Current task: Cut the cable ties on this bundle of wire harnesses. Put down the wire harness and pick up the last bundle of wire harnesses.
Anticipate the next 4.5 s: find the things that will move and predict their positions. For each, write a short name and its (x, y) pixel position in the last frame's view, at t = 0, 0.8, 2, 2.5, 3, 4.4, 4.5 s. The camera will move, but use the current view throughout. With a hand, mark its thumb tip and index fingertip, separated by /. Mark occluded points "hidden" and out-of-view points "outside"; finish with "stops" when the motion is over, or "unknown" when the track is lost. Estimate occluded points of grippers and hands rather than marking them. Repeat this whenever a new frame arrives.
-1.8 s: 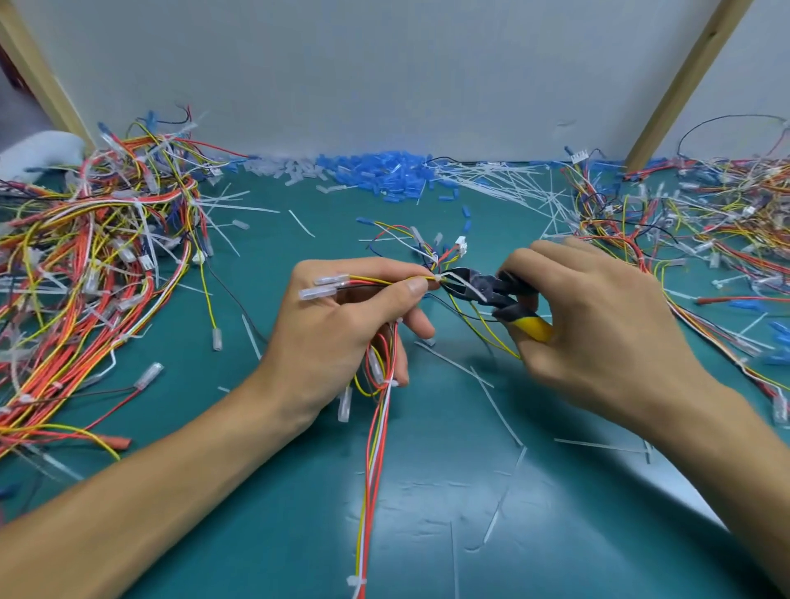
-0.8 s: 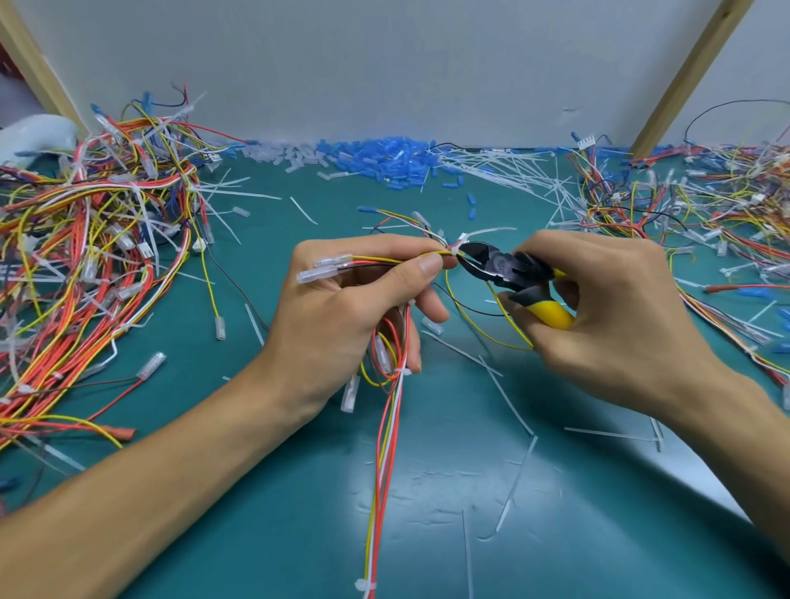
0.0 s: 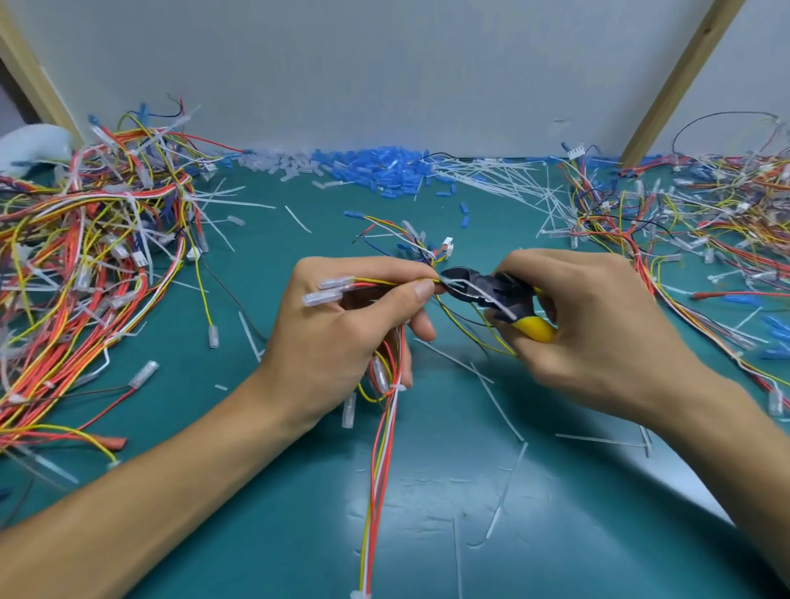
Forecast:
yellow and black wire cutters: (506, 300) (492, 321) (496, 302) (504, 305) (558, 241) (673, 187) (670, 191)
red and yellow wire harness: (391, 385) (438, 384) (395, 368) (417, 373) (449, 321) (674, 308) (681, 320)
left hand: (420, 286)/(437, 288) (444, 305)/(445, 285) (407, 267)/(412, 285) (407, 265)/(412, 284) (417, 273)/(439, 266) (497, 474)/(502, 382) (511, 483)/(524, 435)
right hand: (508, 321)/(511, 308) (480, 336)/(502, 337) (494, 316)/(520, 325) (480, 327)/(528, 337) (514, 254)/(516, 298) (610, 194)/(601, 215) (607, 193)/(602, 214)

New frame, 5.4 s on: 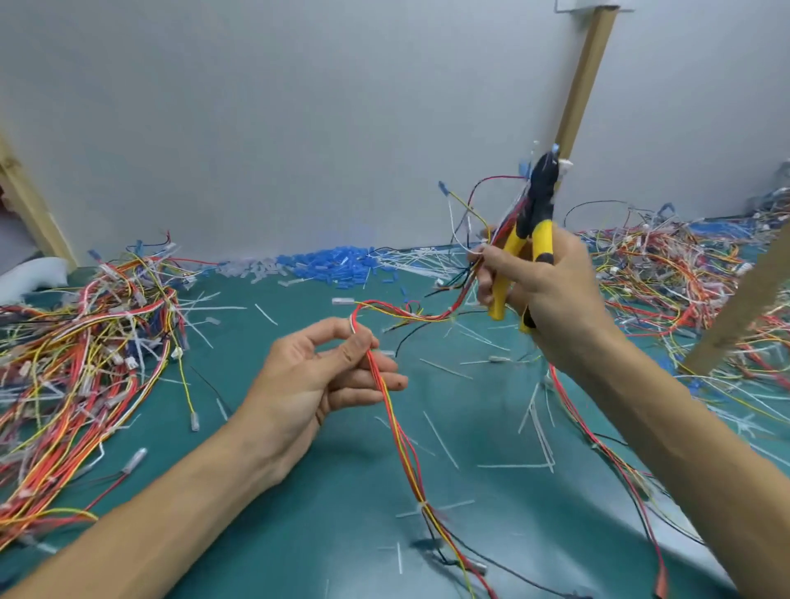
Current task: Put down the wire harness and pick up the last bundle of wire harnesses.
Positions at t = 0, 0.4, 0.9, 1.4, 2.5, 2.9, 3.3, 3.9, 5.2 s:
yellow and black wire cutters: (535, 228) (533, 106) (435, 302) (428, 343) (434, 336) (408, 352) (418, 343) (491, 278) (412, 338)
red and yellow wire harness: (368, 346) (543, 377) (538, 348) stops
red and yellow wire harness: hidden hidden hidden hidden (79, 313) (349, 363) (398, 381) (451, 294) (159, 404)
left hand: (370, 339)/(371, 347) (523, 349)/(518, 363) (414, 380)/(414, 384) (81, 310)/(45, 275) (196, 160)/(199, 186) (393, 450)/(364, 391) (264, 314)/(278, 283) (170, 307)/(176, 269) (159, 238)/(169, 245)
right hand: (479, 252)/(485, 251) (512, 157)/(513, 158) (434, 324)/(445, 333) (420, 360)/(438, 356) (423, 353)/(443, 352) (381, 362)/(381, 375) (386, 373)/(380, 348) (447, 298)/(462, 286) (387, 353)/(394, 360)

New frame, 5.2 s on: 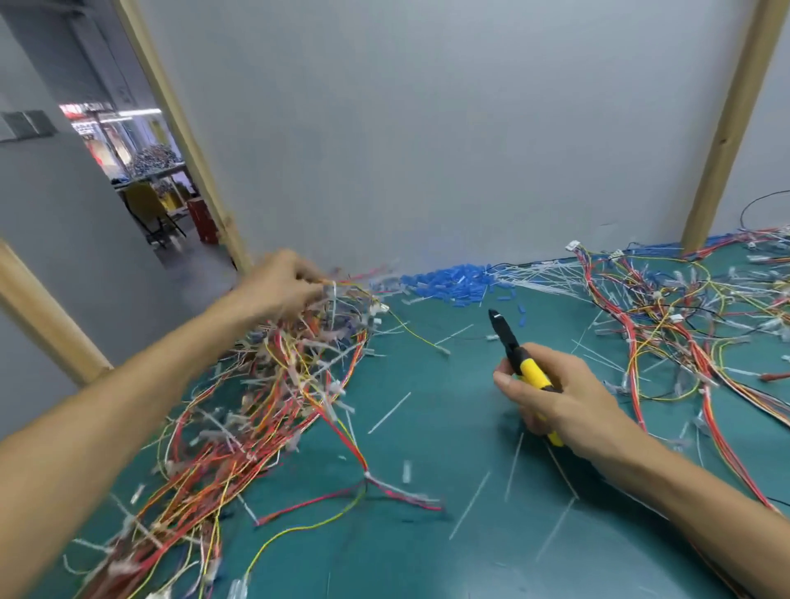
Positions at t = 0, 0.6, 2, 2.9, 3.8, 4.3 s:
yellow and black wire cutters: (523, 364) (528, 364) (512, 377) (549, 354) (477, 338) (578, 239)
red and yellow wire harness: (315, 401) (341, 385) (533, 487) (576, 457) (496, 437) (530, 393)
left hand: (316, 273)/(322, 278) (299, 265)/(309, 268) (414, 357)/(440, 338) (372, 351)/(366, 343) (368, 350)/(351, 357) (352, 366)/(366, 325)
right hand: (497, 378)/(506, 385) (497, 374)/(513, 385) (475, 410)/(475, 378) (526, 394)/(516, 380) (463, 388)/(448, 364) (523, 277)/(531, 245)

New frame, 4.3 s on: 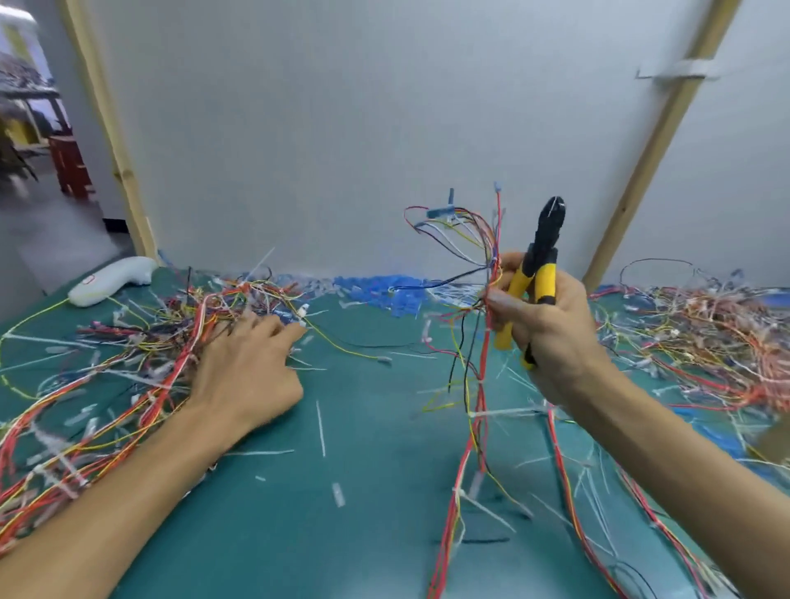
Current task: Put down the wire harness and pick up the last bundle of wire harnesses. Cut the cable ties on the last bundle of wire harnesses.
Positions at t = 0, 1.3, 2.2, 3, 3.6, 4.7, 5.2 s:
yellow and black wire cutters: (539, 269) (432, 416) (457, 400) (448, 407) (441, 420) (471, 388) (455, 413)
red and yellow wire harness: (479, 414) (489, 506) (452, 444) (456, 462) (447, 469) (445, 450) (444, 476)
left hand: (279, 371)/(298, 325) (427, 420)/(428, 417) (381, 373)/(386, 370) (388, 381)/(386, 371) (387, 387)/(387, 376) (359, 367)/(357, 354) (357, 376)/(360, 370)
right hand: (485, 297)/(494, 267) (435, 432)/(446, 419) (438, 412)/(462, 410) (430, 418)/(450, 416) (426, 431)/(451, 432) (448, 400)/(464, 399) (455, 429)/(451, 416)

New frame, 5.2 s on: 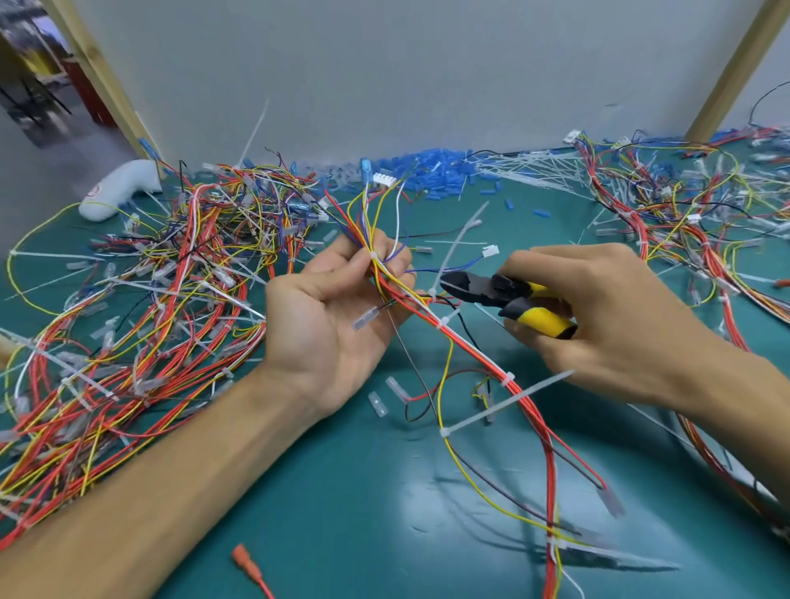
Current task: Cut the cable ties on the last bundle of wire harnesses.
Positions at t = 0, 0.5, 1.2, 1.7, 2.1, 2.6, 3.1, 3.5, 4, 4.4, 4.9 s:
yellow and black wire cutters: (516, 301) (518, 320) (512, 291) (578, 243) (584, 243) (508, 300) (501, 306) (503, 308) (503, 316) (505, 319) (548, 259)
red and yellow wire harness: (504, 377) (512, 391) (512, 371) (545, 327) (549, 330) (493, 355) (487, 357) (493, 359) (506, 369) (509, 378) (471, 345)
left hand: (382, 260)/(385, 252) (392, 265)/(399, 256) (431, 282)/(391, 226) (422, 251)/(413, 207) (445, 260)/(481, 258) (425, 266)/(431, 282) (420, 268)/(428, 291) (426, 273)/(442, 251) (432, 280)/(449, 268) (432, 280)/(450, 279) (403, 271)/(419, 232)
right hand: (517, 321)/(512, 305) (514, 344)/(546, 337) (464, 340)/(477, 329) (517, 278)/(514, 267) (508, 264)/(521, 253) (470, 322)/(490, 309) (466, 327)/(508, 337) (464, 332)/(512, 343) (466, 339)/(525, 349) (469, 340)/(529, 346) (503, 273)/(534, 298)

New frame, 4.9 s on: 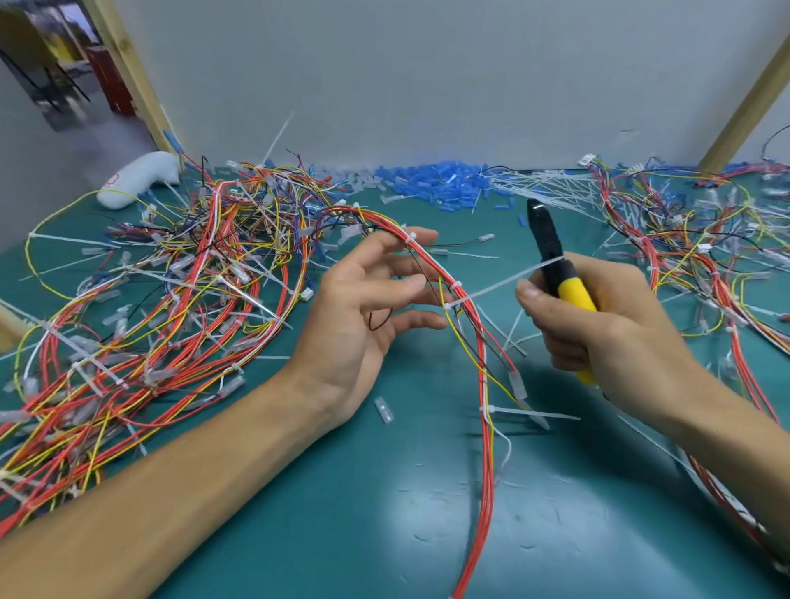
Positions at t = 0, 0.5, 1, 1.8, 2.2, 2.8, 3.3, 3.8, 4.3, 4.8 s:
yellow and black wire cutters: (563, 279) (544, 295) (537, 293) (506, 328) (512, 330) (515, 323) (513, 326) (513, 330) (523, 338) (516, 334)
red and yellow wire harness: (481, 358) (465, 360) (451, 355) (448, 357) (462, 356) (482, 358) (483, 360) stops
left hand: (420, 281)/(437, 244) (439, 286)/(423, 239) (435, 276)/(409, 229) (431, 284)/(413, 229) (437, 287)/(422, 235) (460, 291)/(439, 247) (461, 288)/(454, 251) (454, 306)/(443, 274) (459, 315)/(444, 282) (457, 313)/(435, 279)
right hand: (518, 290)/(547, 317) (502, 313)/(523, 328) (509, 331)/(490, 307) (487, 363)/(489, 344) (494, 372)/(482, 345) (489, 347)/(518, 364) (489, 351)/(524, 373) (494, 362)/(517, 374) (515, 368)/(538, 374) (502, 366)/(527, 368)

